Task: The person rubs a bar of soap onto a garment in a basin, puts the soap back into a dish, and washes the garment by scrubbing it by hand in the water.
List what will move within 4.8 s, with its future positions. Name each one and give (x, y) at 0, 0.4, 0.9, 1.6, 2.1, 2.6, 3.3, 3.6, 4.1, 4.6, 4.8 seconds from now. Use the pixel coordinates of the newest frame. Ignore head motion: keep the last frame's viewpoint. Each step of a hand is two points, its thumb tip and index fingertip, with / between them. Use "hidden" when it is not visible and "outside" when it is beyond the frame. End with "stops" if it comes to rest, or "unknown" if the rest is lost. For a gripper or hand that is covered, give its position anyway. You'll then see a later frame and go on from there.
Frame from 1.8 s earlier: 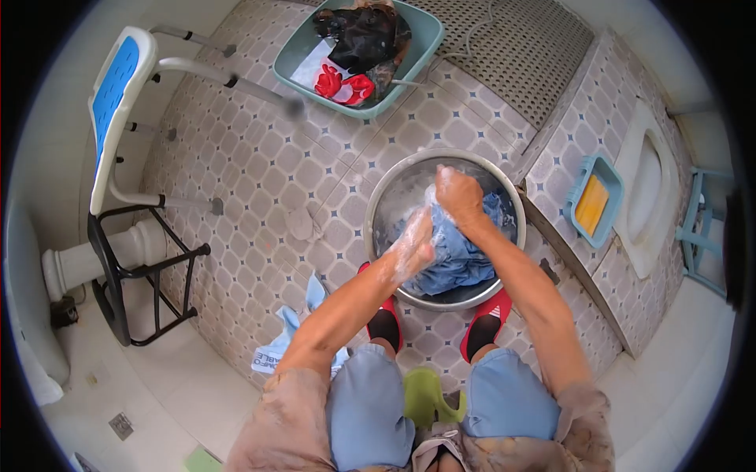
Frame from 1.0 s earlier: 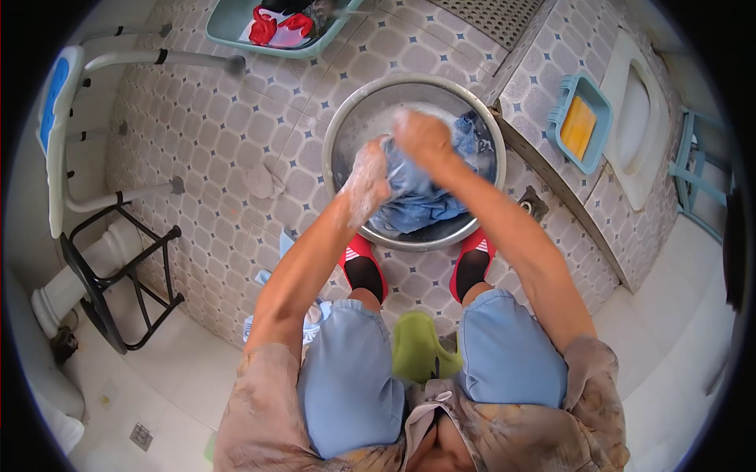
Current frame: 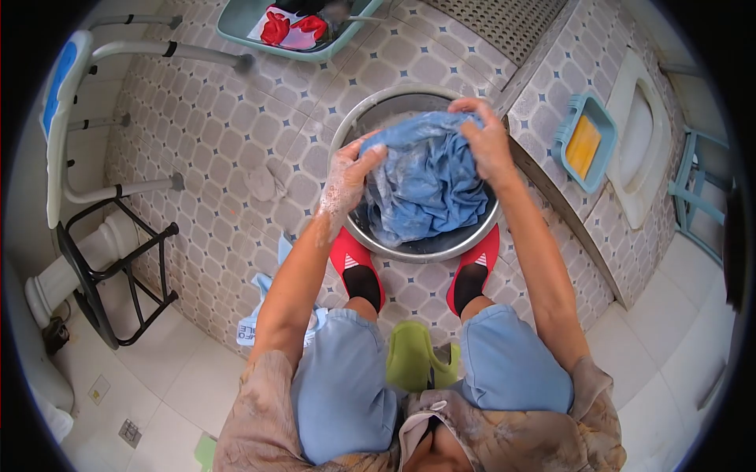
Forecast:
blue garment with white drawstring: (425, 177) (430, 196) (436, 204) (428, 201) (395, 200) (441, 183) (417, 174) (415, 183) (432, 190) (420, 180) (418, 179)
left hand: (386, 151)/(388, 137) (386, 140)/(400, 136) (393, 147)/(401, 144) (397, 159)/(395, 129) (371, 131)/(381, 130) (399, 148)/(409, 146) (366, 116)/(380, 128) (354, 146)/(355, 158) (412, 187)/(393, 174) (387, 156)/(390, 157) (366, 137)/(373, 140)
right hand: (460, 128)/(451, 112) (386, 143)/(393, 142) (393, 155)/(398, 154) (412, 154)/(411, 127) (395, 177)/(385, 166) (379, 164)/(386, 162) (450, 118)/(448, 114) (484, 161)/(475, 155) (466, 139)/(470, 126) (478, 129)/(467, 119) (460, 119)/(451, 109)

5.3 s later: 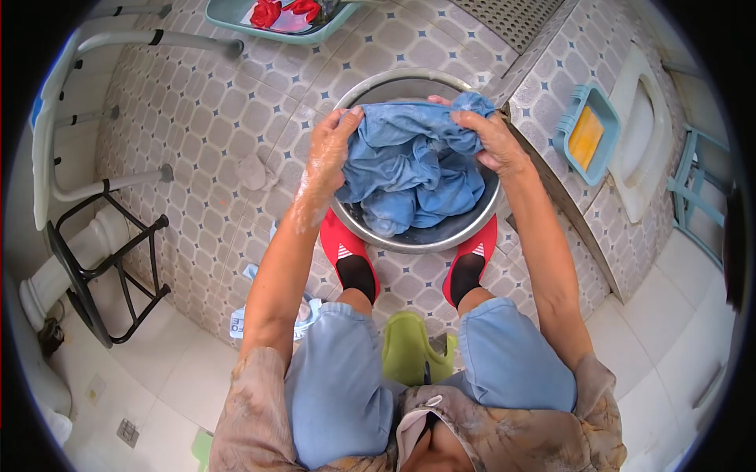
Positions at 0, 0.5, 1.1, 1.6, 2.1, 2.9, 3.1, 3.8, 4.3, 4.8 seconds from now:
blue garment with white drawstring: (413, 159) (425, 183) (416, 178) (439, 144) (411, 137) (422, 141) (411, 138) (429, 136) (428, 142) (405, 174)
left hand: (361, 110)/(364, 110) (398, 130)/(414, 131) (390, 115)/(399, 124) (401, 166)/(397, 157) (325, 122)/(344, 118) (386, 160)/(381, 120) (363, 116)/(375, 113) (383, 112)/(400, 108) (390, 118)/(405, 117) (396, 121)/(412, 122)
right hand: (451, 118)/(436, 107) (389, 123)/(404, 113) (421, 129)/(438, 101) (498, 64)/(484, 63) (491, 82)/(482, 77) (494, 74)/(478, 65) (474, 86)/(467, 69) (359, 145)/(370, 144) (357, 147)/(369, 150) (383, 115)/(390, 121)

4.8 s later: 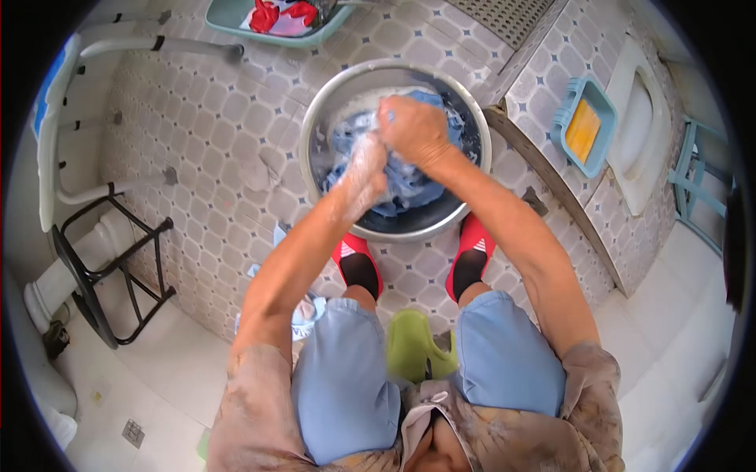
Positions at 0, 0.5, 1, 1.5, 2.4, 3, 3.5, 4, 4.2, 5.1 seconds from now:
blue garment with white drawstring: (404, 171) (404, 158) (411, 141) (402, 124) (402, 161) (397, 141) (396, 127) (391, 127) (390, 126) (400, 109)
left hand: (394, 119)/(410, 120) (378, 117)/(400, 121) (405, 147)/(416, 133) (337, 105)/(366, 99) (384, 111)/(393, 119) (365, 107)/(389, 104) (369, 145)/(365, 128) (344, 126)/(351, 118) (329, 131)/(339, 116) (367, 131)/(340, 110)
right hand: (381, 113)/(388, 120) (404, 77)/(412, 83) (426, 72)/(414, 57) (465, 118)/(445, 97) (360, 115)/(370, 111) (419, 73)/(428, 83) (461, 98)/(468, 88) (417, 167)/(436, 148) (422, 171)/(422, 166) (449, 28)/(448, 32)

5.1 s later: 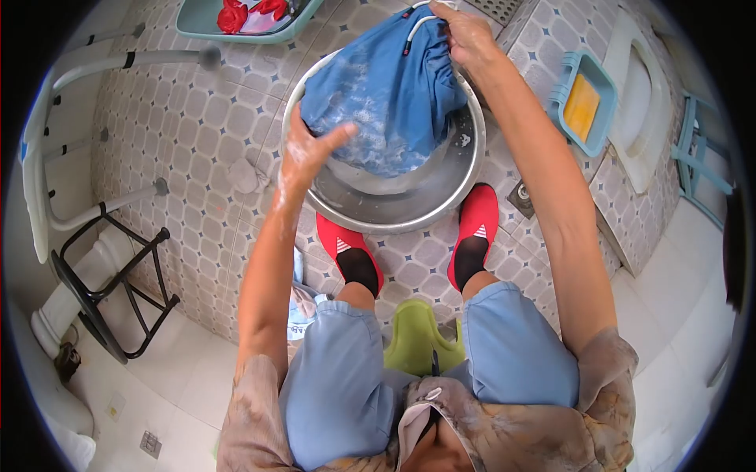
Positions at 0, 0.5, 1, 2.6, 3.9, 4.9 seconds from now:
blue garment with white drawstring: (384, 97) (372, 95) (362, 95) (398, 86) (393, 86) (384, 102)
left hand: (350, 124)/(320, 103) (319, 124)/(319, 106) (276, 105)/(289, 88) (327, 79)/(348, 75) (365, 102)/(382, 101) (294, 125)/(297, 94)
right hand: (430, 7)/(428, 11) (440, 79)/(456, 39) (436, 125)/(426, 101) (318, 150)/(323, 140) (336, 121)/(340, 116) (461, 118)/(454, 97)

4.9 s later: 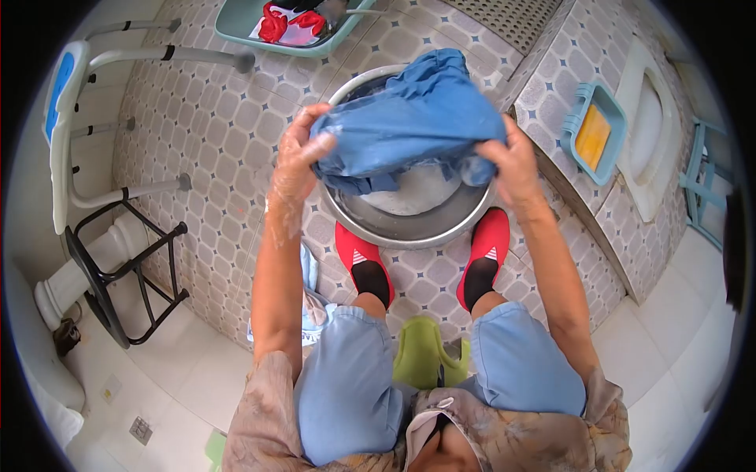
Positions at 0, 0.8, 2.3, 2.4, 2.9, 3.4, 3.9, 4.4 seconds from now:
blue garment with white drawstring: (411, 124) (423, 111) (422, 126) (437, 124) (495, 133) (416, 147) (429, 144) (424, 142)
yellow soap bar: (592, 137) (592, 137) (592, 137) (592, 137) (592, 137) (592, 137) (592, 137) (593, 118)
left hand: (328, 138)/(331, 108) (306, 149)/(332, 132) (327, 135)/(318, 126) (326, 137)/(295, 125) (408, 166)/(409, 146) (349, 139)/(370, 140) (376, 153)/(373, 138) (374, 155)/(379, 131)
right hand: (480, 144)/(475, 124) (524, 48)/(510, 40) (526, 150)/(520, 132) (553, 147)/(545, 121) (623, 165)/(613, 101) (538, 92)/(535, 83) (597, 138)/(617, 131) (575, 120)/(603, 106)

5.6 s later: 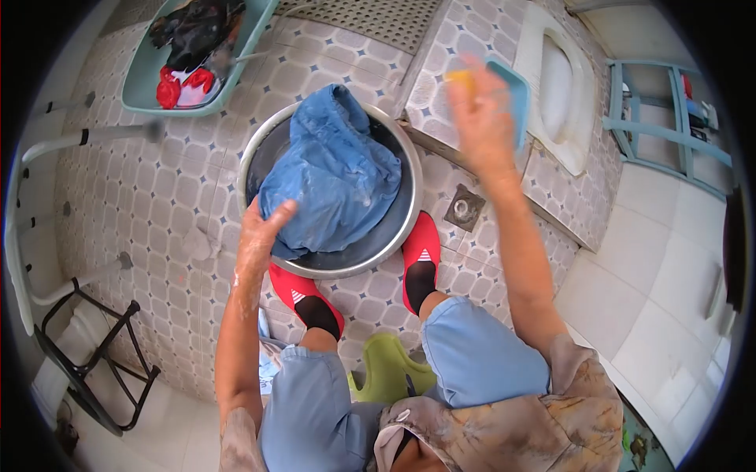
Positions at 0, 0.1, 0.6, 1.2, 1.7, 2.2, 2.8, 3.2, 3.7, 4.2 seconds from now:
blue garment with white drawstring: (331, 175) (327, 175) (312, 197) (339, 181) (338, 212) (328, 202) (333, 196) (343, 181) (334, 207) (331, 194)
yellow soap bar: (461, 83) (499, 87) (492, 109) stops
left hand: (282, 195)/(280, 187) (304, 224)/(280, 193) (298, 237)/(301, 210) (273, 157)/(296, 170) (304, 169)/(319, 169) (274, 159)/(298, 158) (296, 148)/(288, 150) (292, 160)/(304, 158) (287, 166)/(301, 164) (280, 154)/(295, 155)
right hand: (451, 85)/(468, 58) (493, 78)/(510, 62) (331, 216)/(295, 162) (282, 237)/(279, 232) (291, 187)/(299, 181) (308, 145)/(318, 148) (314, 136)/(322, 136) (268, 201)/(277, 194) (292, 158)/(304, 157) (305, 126)/(312, 130)

